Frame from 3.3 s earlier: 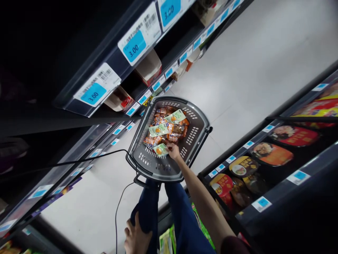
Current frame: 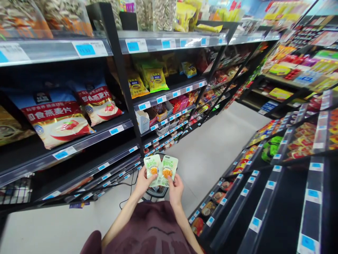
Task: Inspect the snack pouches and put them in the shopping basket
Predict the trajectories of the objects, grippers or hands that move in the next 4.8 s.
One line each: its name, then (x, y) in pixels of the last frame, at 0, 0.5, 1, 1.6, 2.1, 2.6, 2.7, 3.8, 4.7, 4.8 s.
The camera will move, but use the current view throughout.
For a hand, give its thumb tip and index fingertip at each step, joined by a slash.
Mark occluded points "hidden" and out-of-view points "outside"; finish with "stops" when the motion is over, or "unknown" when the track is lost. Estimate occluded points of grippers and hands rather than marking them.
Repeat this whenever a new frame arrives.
light green snack pouch: (153, 170) (152, 170) (151, 172) (150, 171) (149, 170) (148, 171) (149, 171) (148, 170) (158, 174) (158, 175)
light green snack pouch: (168, 171) (171, 174) (179, 184) (180, 183) (180, 183) (180, 183) (180, 183) (180, 183) (183, 182) (184, 183)
left hand: (158, 173)/(153, 164) (152, 170)/(150, 160) (154, 168)/(158, 163) (155, 166)/(160, 162) (154, 165)/(161, 161) (152, 164)/(160, 161) (152, 164)/(160, 161) (152, 165)/(159, 161) (160, 167)/(160, 167) (159, 168)/(159, 167)
right hand: (168, 176)/(170, 173) (174, 177)/(175, 172) (181, 178)/(175, 180) (181, 177)/(175, 176) (180, 176)/(174, 176) (179, 176)/(173, 176) (180, 176)/(173, 176) (179, 177)/(174, 176) (184, 179)/(177, 177) (184, 180)/(178, 177)

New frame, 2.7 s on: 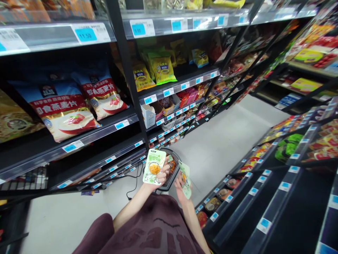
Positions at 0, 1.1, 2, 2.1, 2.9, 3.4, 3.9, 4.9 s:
light green snack pouch: (154, 167) (154, 167) (163, 171) (163, 171) (165, 173) (167, 178) (167, 180) (162, 177)
light green snack pouch: (185, 180) (185, 179) (189, 179) (190, 180) (190, 180) (180, 173) (177, 173) (169, 170)
left hand: (157, 161)/(166, 158) (158, 162)/(165, 157) (166, 164)/(166, 163) (165, 165)/(164, 163) (167, 167)/(167, 165) (169, 174)/(167, 171) (169, 175)/(168, 177) (169, 177)/(167, 169)
right hand: (186, 174)/(179, 173) (186, 175)/(181, 173) (191, 178)/(183, 175) (191, 178)/(184, 175) (191, 179)/(187, 176) (183, 174)/(186, 175) (180, 174)/(185, 174) (165, 182)/(173, 166)

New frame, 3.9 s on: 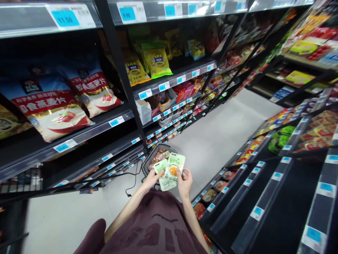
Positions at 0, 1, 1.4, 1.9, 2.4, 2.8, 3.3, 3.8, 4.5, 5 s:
light green snack pouch: (164, 176) (159, 174) (163, 177) (161, 180) (161, 180) (160, 181) (163, 182) (164, 180) (166, 183) (167, 196)
light green snack pouch: (174, 169) (166, 166) (180, 167) (190, 169) (191, 168) (191, 168) (180, 166) (182, 166) (184, 173) (181, 173)
left hand: (166, 171)/(166, 173) (166, 173)/(164, 166) (168, 175)/(166, 169) (167, 174)/(165, 171) (165, 169)/(164, 170) (163, 169)/(163, 171) (165, 171)/(167, 172) (167, 171)/(168, 171) (168, 175)/(169, 175) (172, 188)/(174, 187)
right hand: (177, 170)/(182, 170) (163, 178)/(170, 162) (188, 170)/(177, 166) (192, 170)/(188, 167) (194, 170)/(190, 166) (194, 169)/(189, 165) (181, 175)/(182, 169) (180, 171)/(183, 166) (187, 170)/(185, 169) (183, 172)/(181, 173)

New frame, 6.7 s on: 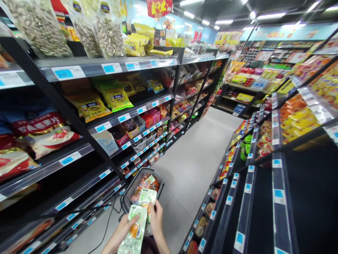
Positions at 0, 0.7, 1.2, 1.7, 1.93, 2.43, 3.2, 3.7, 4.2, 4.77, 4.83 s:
light green snack pouch: (134, 230) (145, 205) (118, 208) (92, 211) (92, 213) (94, 224) (130, 249) (145, 198) (150, 191) (162, 177) (161, 176)
light green snack pouch: (147, 202) (156, 193) (132, 185) (117, 184) (115, 186) (118, 194) (145, 211) (158, 184) (159, 180) (166, 171) (165, 170)
left hand: (142, 216)/(142, 218) (148, 206)/(151, 208) unknown
right hand: (151, 201)/(147, 201) (159, 194)/(157, 195) (128, 189)/(136, 185) (111, 189)/(121, 184) (108, 190)/(119, 185) (113, 197)/(121, 196) (148, 211)/(147, 212) (158, 183)/(158, 183) (159, 179)/(161, 188) (165, 172)/(166, 175) (164, 172)/(165, 174)

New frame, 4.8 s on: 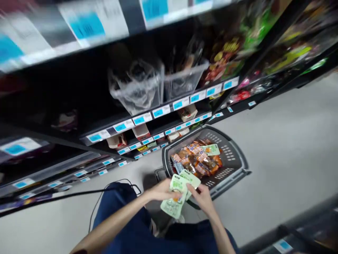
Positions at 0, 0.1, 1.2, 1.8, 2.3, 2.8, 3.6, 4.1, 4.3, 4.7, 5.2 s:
light green snack pouch: (175, 195) (174, 187) (178, 175) (177, 176) (176, 175) (174, 172) (158, 167) (151, 150) (149, 145) (149, 143) hidden
light green snack pouch: (190, 181) (187, 175) (191, 171) (192, 170) (189, 170) (186, 167) (176, 167) (184, 165) stops
left hand: (182, 196)/(182, 192) (179, 191)/(180, 186) (155, 147)/(153, 140) (156, 148)/(153, 145) (157, 146)/(155, 144) (153, 151)/(155, 150) (157, 163)/(157, 161) (149, 153)/(154, 148) (148, 149)/(152, 143) (148, 144)/(150, 141) (154, 144)/(153, 141)
right hand: (186, 185)/(188, 190) (184, 179)/(184, 183) (188, 172)/(188, 174) (188, 172)/(187, 169) (186, 172)/(185, 169) (183, 169)/(183, 169) (177, 168)/(178, 172) (185, 166)/(188, 172) (185, 166)/(187, 170) (187, 167)/(190, 173) (189, 167)/(188, 167)

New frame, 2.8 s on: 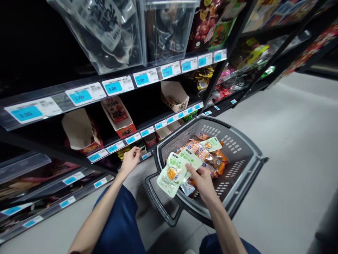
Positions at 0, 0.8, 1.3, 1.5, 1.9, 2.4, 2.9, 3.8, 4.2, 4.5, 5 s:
light green snack pouch: (172, 174) (146, 169) (137, 151) (135, 147) (135, 147) hidden hidden hidden hidden hidden hidden
light green snack pouch: (190, 163) (176, 164) (187, 160) (188, 160) (190, 160) (190, 162) (181, 168) (169, 165) (158, 159) (137, 148) (135, 146)
left hand: (139, 152)/(142, 151) (145, 163)/(145, 161) (134, 155)/(142, 149) (133, 151)/(139, 144) (133, 147)/(137, 144) (141, 146)/(141, 143) (170, 168)/(170, 161) (166, 172)/(170, 168) (147, 165)/(159, 160) (133, 151)/(137, 145) (132, 148)/(133, 143)
right hand: (186, 165)/(185, 168) (176, 165)/(179, 174) (187, 161)/(193, 171) (188, 160)/(191, 168) (191, 161)/(196, 171) (193, 161)/(192, 163) (183, 159)/(182, 162) (174, 170)/(175, 161) (171, 172)/(162, 168) (173, 170)/(166, 171) (172, 170)/(165, 170)

